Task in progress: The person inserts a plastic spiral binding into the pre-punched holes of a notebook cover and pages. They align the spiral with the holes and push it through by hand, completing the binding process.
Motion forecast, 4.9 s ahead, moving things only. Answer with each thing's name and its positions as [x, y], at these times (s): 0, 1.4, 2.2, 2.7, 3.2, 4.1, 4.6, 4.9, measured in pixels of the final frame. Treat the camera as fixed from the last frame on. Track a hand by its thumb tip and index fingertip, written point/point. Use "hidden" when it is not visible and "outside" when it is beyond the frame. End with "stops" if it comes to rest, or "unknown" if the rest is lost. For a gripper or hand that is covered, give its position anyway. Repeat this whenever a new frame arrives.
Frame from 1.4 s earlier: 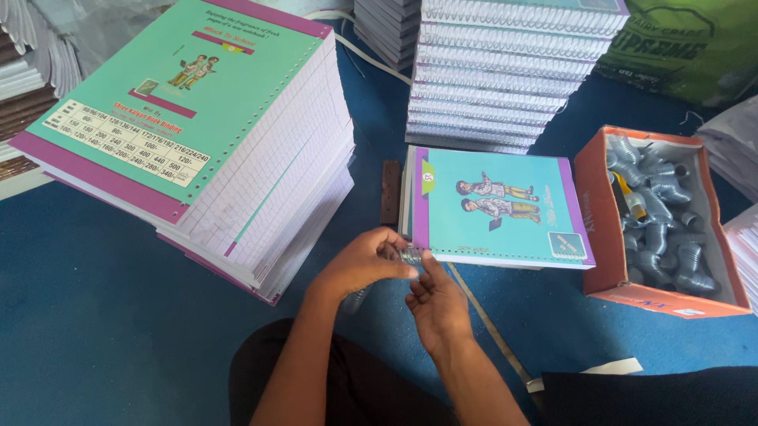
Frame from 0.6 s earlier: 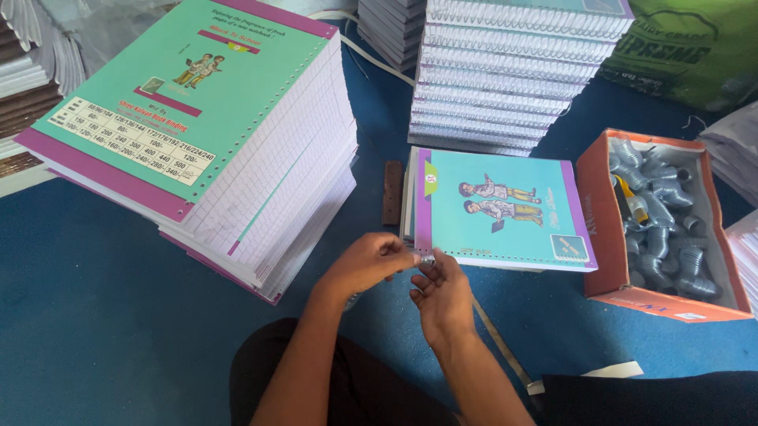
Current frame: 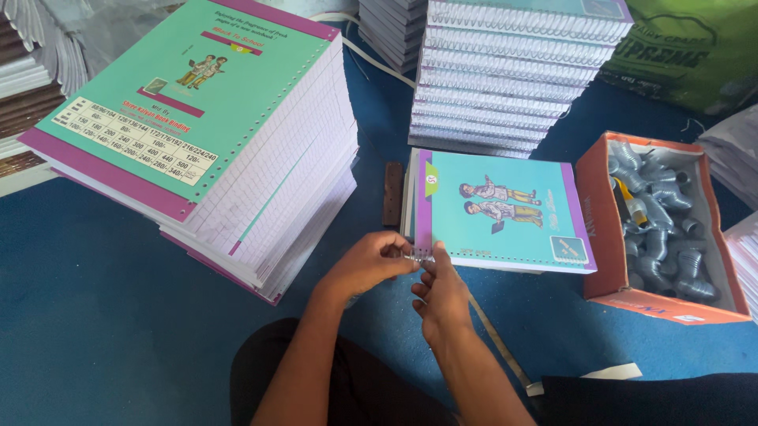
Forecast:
left hand: [416, 267]/[410, 261] [416, 254]/[407, 260] [416, 272]/[407, 254] [419, 267]/[410, 256] [420, 265]/[410, 259] [414, 250]/[404, 266] [411, 244]/[404, 259] [415, 265]/[408, 255]
right hand: [442, 247]/[421, 264] [431, 255]/[427, 250] [446, 248]/[425, 261] [449, 240]/[426, 263] [445, 252]/[428, 262] [437, 253]/[434, 258] [432, 255]/[432, 252] [438, 247]/[427, 258]

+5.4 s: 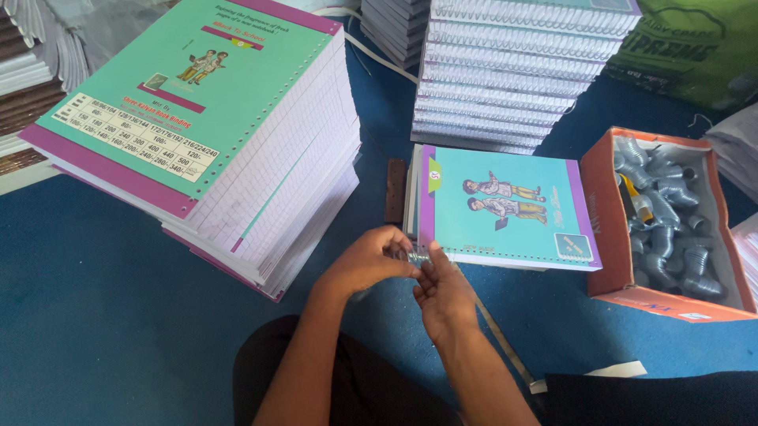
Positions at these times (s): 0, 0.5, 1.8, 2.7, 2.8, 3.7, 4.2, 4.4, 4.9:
left hand: [422, 268]/[413, 252] [422, 268]/[411, 254] [427, 261]/[419, 260] [425, 257]/[412, 252] [429, 260]/[416, 249] [424, 272]/[416, 246] [417, 254]/[405, 255] [421, 266]/[413, 251] [422, 267]/[414, 259]
right hand: [437, 244]/[428, 252] [446, 245]/[428, 256] [458, 242]/[430, 258] [448, 241]/[434, 252] [450, 242]/[435, 251] [465, 244]/[437, 255] [464, 246]/[443, 250] [464, 240]/[439, 258] [448, 242]/[438, 249]

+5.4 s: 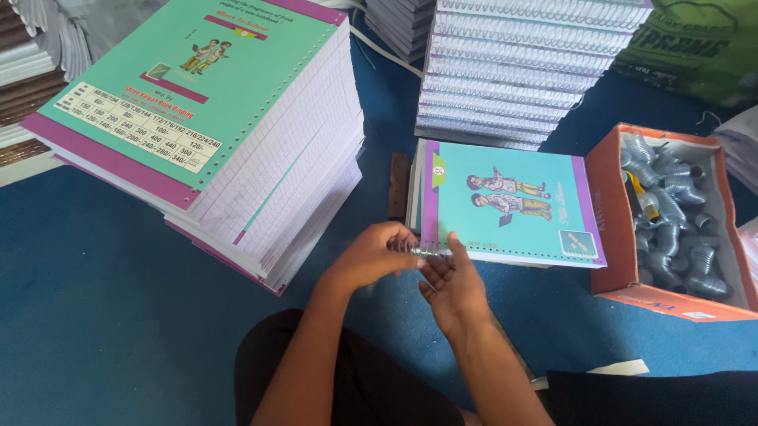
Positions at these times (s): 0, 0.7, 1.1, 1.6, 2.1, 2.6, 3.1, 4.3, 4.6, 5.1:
right hand: [455, 239]/[438, 250] [448, 242]/[445, 245] [449, 242]/[441, 248] [468, 237]/[441, 254] [469, 236]/[442, 248] [455, 238]/[444, 249] [460, 239]/[444, 251] [454, 243]/[447, 251] [480, 245]/[455, 247] [484, 247]/[459, 247]

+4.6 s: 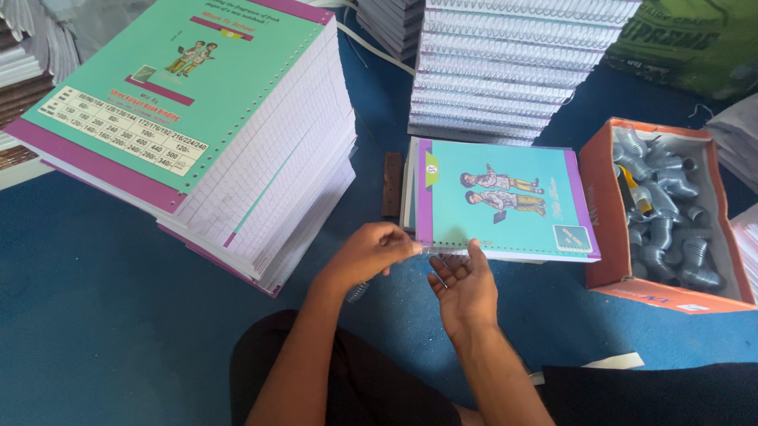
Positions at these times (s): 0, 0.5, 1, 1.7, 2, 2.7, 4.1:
clear plastic spiral binding coil: [417, 247] [405, 247] [414, 248] [391, 251] [392, 246] stops
left hand: [420, 248]/[408, 250] [417, 268]/[410, 245] [415, 243]/[402, 257] [422, 247]/[420, 246] [425, 246]/[411, 245] [414, 234]/[413, 241] [418, 240]/[415, 238]
right hand: [475, 242]/[450, 244] [479, 243]/[455, 245] [474, 241]/[452, 240] [466, 231]/[439, 255] [466, 248]/[454, 242] [456, 245]/[445, 240] [444, 246]/[436, 249]

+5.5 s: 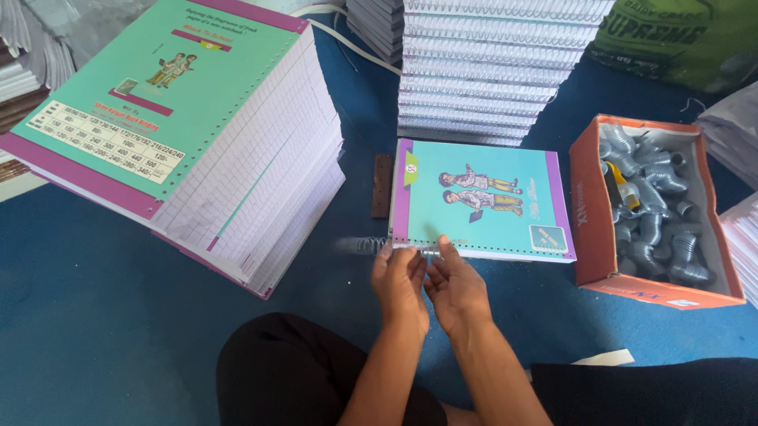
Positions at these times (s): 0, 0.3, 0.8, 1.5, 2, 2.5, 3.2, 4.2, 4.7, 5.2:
left hand: [406, 245]/[400, 237] [415, 236]/[414, 247] [404, 235]/[407, 242] [408, 237]/[393, 241] [412, 236]/[408, 244] [413, 235]/[413, 241] [415, 241]/[396, 239] [411, 242]/[399, 234] [415, 240]/[410, 236] [415, 240]/[409, 240]
right hand: [444, 241]/[439, 250] [454, 243]/[441, 248] [463, 239]/[445, 251] [451, 243]/[441, 247] [451, 247]/[447, 246] [461, 241]/[443, 253] [468, 242]/[448, 249] [456, 245]/[450, 249] stops

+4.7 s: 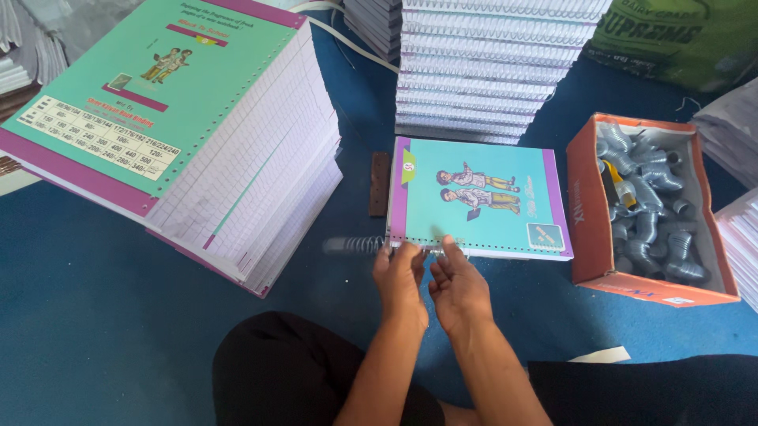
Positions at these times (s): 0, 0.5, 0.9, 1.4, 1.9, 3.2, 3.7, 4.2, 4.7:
right hand: [449, 241]/[443, 249] [450, 242]/[442, 250] [472, 237]/[445, 252] [470, 240]/[451, 250] [463, 241]/[449, 245] [476, 235]/[449, 250] [482, 237]/[457, 251] [468, 241]/[459, 249] [477, 238]/[457, 243]

